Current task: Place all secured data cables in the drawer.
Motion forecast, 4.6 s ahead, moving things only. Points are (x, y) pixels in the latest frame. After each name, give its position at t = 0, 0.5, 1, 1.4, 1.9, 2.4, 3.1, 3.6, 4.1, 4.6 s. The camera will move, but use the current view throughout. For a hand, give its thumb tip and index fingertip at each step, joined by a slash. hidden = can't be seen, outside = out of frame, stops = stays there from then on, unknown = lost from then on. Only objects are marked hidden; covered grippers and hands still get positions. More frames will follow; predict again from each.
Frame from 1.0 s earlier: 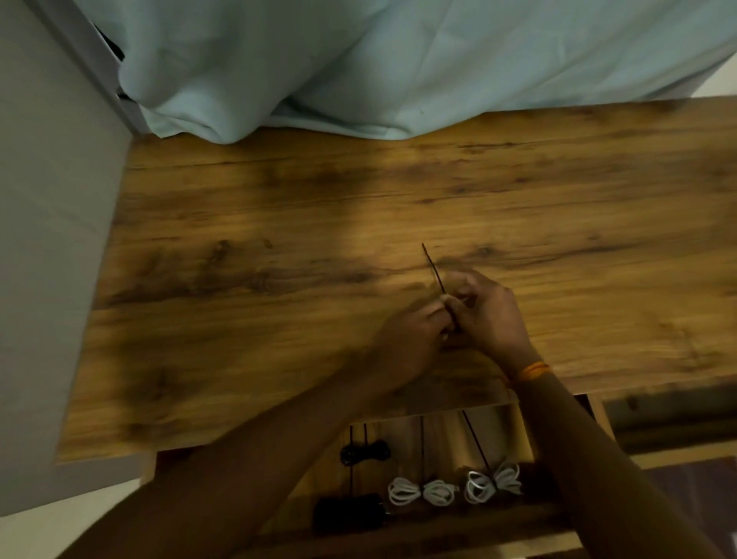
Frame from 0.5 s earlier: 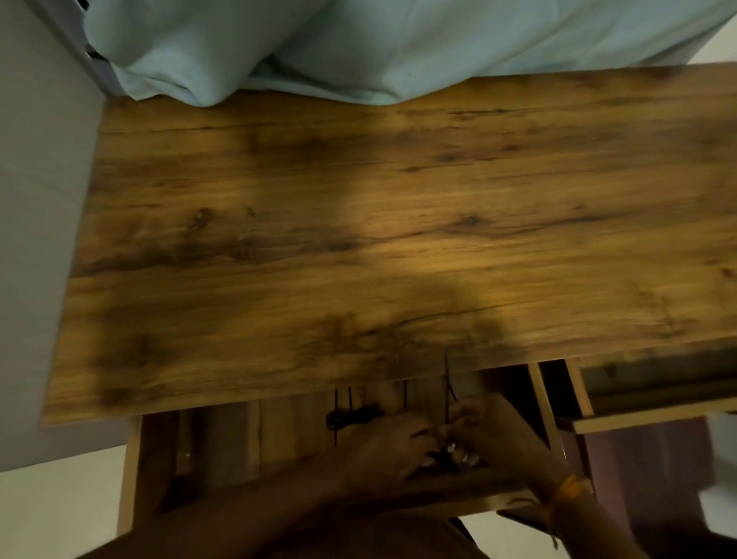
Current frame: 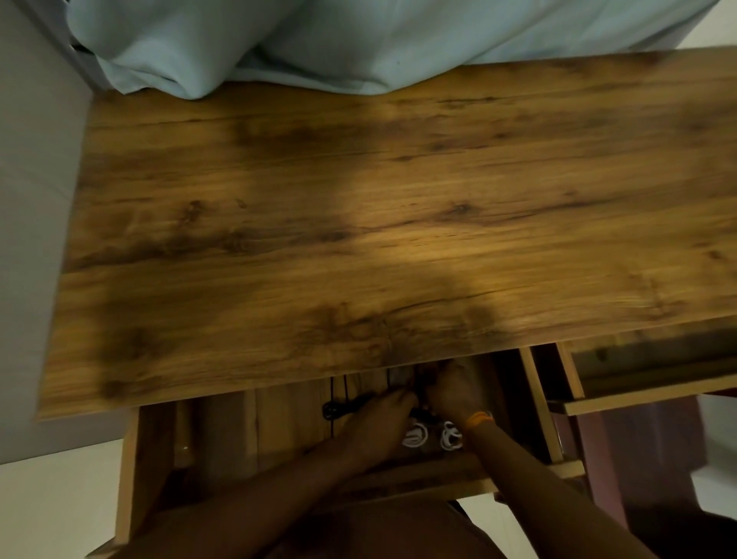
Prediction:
black coiled data cable: (421, 411) (420, 416) (419, 417) (410, 420) (412, 410) (405, 405) (410, 387) hidden hidden hidden
wide wooden drawer: (336, 440) (336, 440) (336, 440) (336, 440) (336, 440) (336, 440) (343, 439) (338, 417) (331, 391) hidden
left hand: (409, 412)/(414, 401) (406, 421)/(404, 399) (380, 436)/(380, 398) (385, 461)/(388, 449) (345, 435)/(352, 416) (397, 468)/(381, 456) (403, 484)/(400, 455) (390, 430)/(391, 412) (377, 395)/(380, 379) (378, 358)/(377, 357)
right hand: (420, 380)/(424, 392) (441, 380)/(440, 369) (452, 399)/(444, 384) (410, 444)/(401, 438) (416, 419)/(405, 401) (406, 437)/(404, 431) (400, 460)/(408, 457) (405, 438)/(399, 418) (392, 389)/(388, 375) (384, 372)/(384, 361)

